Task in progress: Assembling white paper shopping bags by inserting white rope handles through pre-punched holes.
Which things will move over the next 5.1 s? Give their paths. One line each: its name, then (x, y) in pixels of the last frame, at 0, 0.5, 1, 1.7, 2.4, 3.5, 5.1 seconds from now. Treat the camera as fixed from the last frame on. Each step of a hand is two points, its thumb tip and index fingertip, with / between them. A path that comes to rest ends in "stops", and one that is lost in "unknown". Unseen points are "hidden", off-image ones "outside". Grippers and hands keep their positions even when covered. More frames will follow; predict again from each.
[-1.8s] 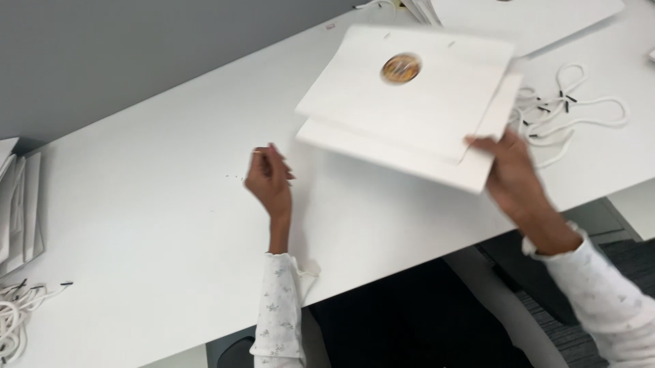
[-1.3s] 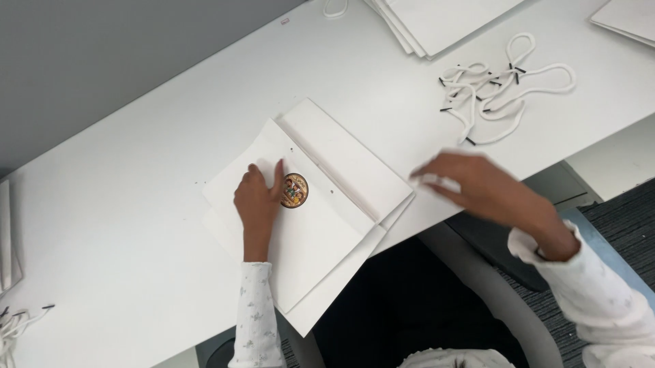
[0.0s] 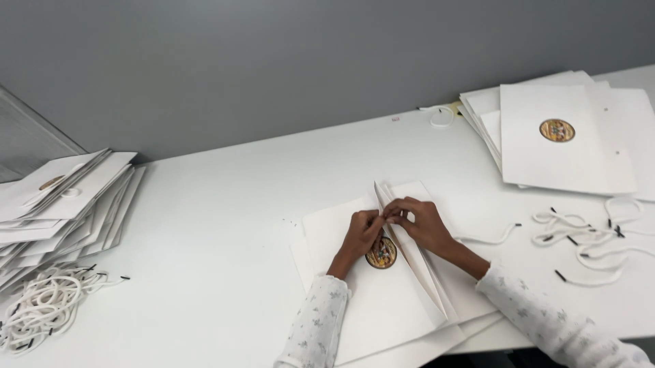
white paper bag with round logo: (384, 276) (370, 265) (379, 273) (383, 271) (384, 273) (384, 272) (423, 259)
white rope handle with black tips: (483, 241) (477, 245) (479, 244) (484, 246) (484, 247) (481, 246) (489, 272)
left hand: (383, 217)/(381, 231) (387, 220)/(379, 230) (390, 221)/(384, 222) (391, 221)/(386, 222) (393, 226)/(387, 221) (392, 225)/(386, 230) (411, 321)/(398, 296)
right hand: (389, 220)/(385, 211) (392, 224)/(389, 215) (397, 224)/(396, 218) (399, 228)/(396, 214) (401, 225)/(397, 213) (393, 231)/(392, 221) unknown

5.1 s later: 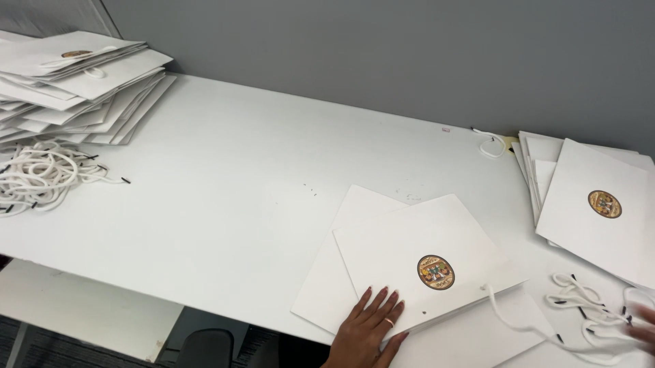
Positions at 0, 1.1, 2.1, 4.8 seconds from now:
white paper bag with round logo: (440, 281) (434, 281) (444, 288) (471, 298)
white rope handle with black tips: (507, 321) (481, 305) (492, 303) (516, 260)
left hand: (406, 335)/(399, 306) (399, 333)/(388, 313) (395, 315)/(396, 312) (422, 367)/(411, 365)

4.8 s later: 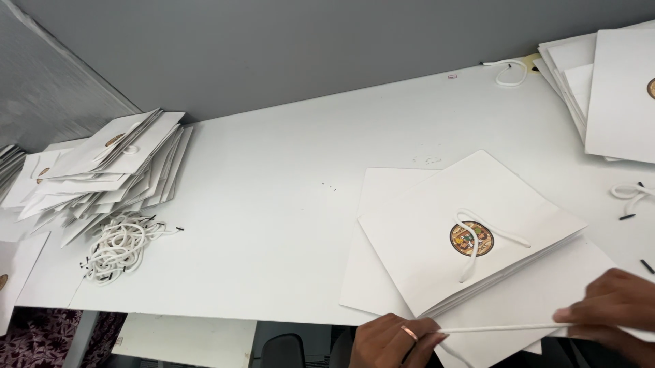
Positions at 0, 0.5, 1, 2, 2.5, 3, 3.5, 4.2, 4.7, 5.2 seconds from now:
white paper bag with round logo: (479, 250) (482, 255) (477, 250) (467, 256) (464, 253) (463, 253) (463, 247) stops
white rope handle with black tips: (501, 328) (527, 306) (553, 282) (581, 274) (557, 287) (540, 286) (559, 282) (558, 279) (551, 279) (540, 285)
left hand: (443, 333)/(431, 332) (459, 315)/(435, 269) (445, 293)/(429, 263) (407, 264)/(402, 268) (423, 284)/(408, 270) (414, 277)/(406, 266) (419, 279)/(409, 266) (424, 280)/(414, 265) (417, 272)/(411, 265) (412, 268)/(410, 263)

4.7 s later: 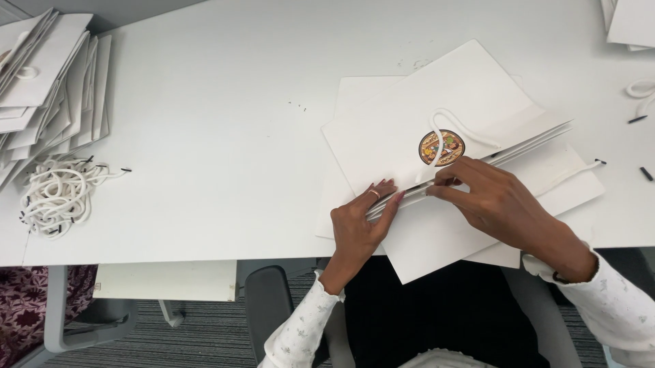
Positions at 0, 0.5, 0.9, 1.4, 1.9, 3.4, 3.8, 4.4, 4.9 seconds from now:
white paper bag with round logo: (453, 160) (453, 161) (450, 165) (447, 164) (458, 163) (455, 173) (449, 182) stops
white rope handle with black tips: (553, 184) (535, 190) (544, 201) hidden hidden (513, 220) (518, 243) (498, 249) (515, 243)
left hand: (400, 196)/(392, 189) (394, 192)/(391, 187) (380, 186)/(379, 186) (378, 185)/(379, 180) (429, 204)/(413, 176) (469, 126)/(471, 148) (464, 142)/(470, 148) (477, 161)/(456, 186) (478, 159)/(457, 183)
right hand: (450, 193)/(431, 189) (437, 210)/(425, 201) (432, 213)/(412, 211) unknown

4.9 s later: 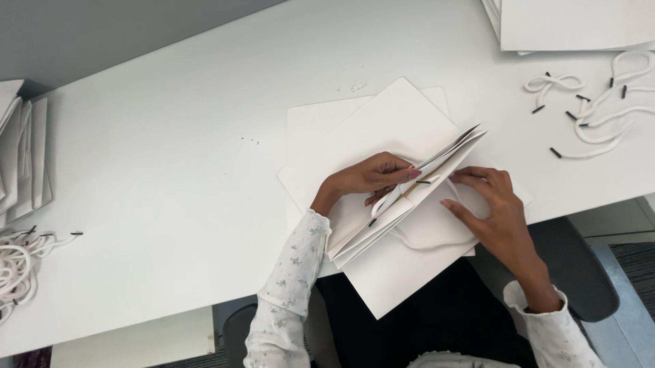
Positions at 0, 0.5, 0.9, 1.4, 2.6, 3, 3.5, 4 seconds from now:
white paper bag with round logo: (397, 196) (401, 199) (404, 211) outside hidden hidden hidden hidden
white paper bag with round logo: (309, 128) (309, 128) (309, 128) (309, 128) (374, 183) (378, 184) (372, 184) (371, 193)
white rope handle with black tips: (383, 201) (406, 191) (398, 199) outside hidden hidden hidden hidden
white rope handle with black tips: (450, 243) (472, 248) (472, 248) (472, 248) hidden hidden hidden hidden
white rope handle with black tips: (553, 83) (553, 83) (553, 83) (553, 83) (417, 180) (418, 202) (415, 209) (467, 114)
left hand: (418, 172)/(405, 195) (416, 164)/(392, 187) (413, 179)/(398, 195) (367, 124)/(362, 145) (370, 163)/(377, 159) (378, 165)/(375, 174) (393, 175)/(373, 186) (400, 187)/(384, 189)
right hand: (452, 198)/(460, 178) (524, 182)/(526, 177) (495, 197)/(508, 190) outside (387, 144)/(388, 136) (383, 133)/(380, 129) (377, 147)/(382, 140) (559, 71)/(552, 85)

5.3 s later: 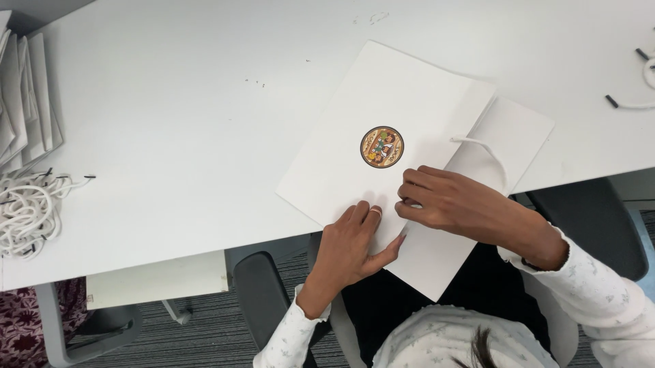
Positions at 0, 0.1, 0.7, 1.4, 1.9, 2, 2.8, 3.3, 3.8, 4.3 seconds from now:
white paper bag with round logo: (409, 169) (411, 169) (418, 182) (423, 185) (421, 183) (413, 185) (413, 178) stops
white rope handle with black tips: (491, 155) (490, 155) (485, 169) (491, 175) (414, 193) (458, 147) (402, 140) stops
white rope handle with black tips: (635, 105) (635, 105) (635, 105) (635, 105) (635, 105) (635, 105) (629, 92) (491, 148) stops
left hand: (401, 241)/(374, 216) (398, 241)/(373, 216) (378, 228)/(366, 241) (379, 226)/(369, 240) (380, 231)/(369, 240) (380, 234)/(368, 241) (394, 237)/(365, 243) (385, 227)/(362, 240) (384, 228)/(360, 242) (378, 224)/(359, 242)
right hand: (421, 215)/(409, 209) (420, 218)/(409, 211) (411, 223)/(394, 214) (405, 217)/(402, 216) (452, 174)/(436, 176) (498, 122)/(485, 121) (556, 132)/(553, 130) (424, 232)/(408, 223) (425, 243)/(400, 223) (409, 246)/(404, 238)

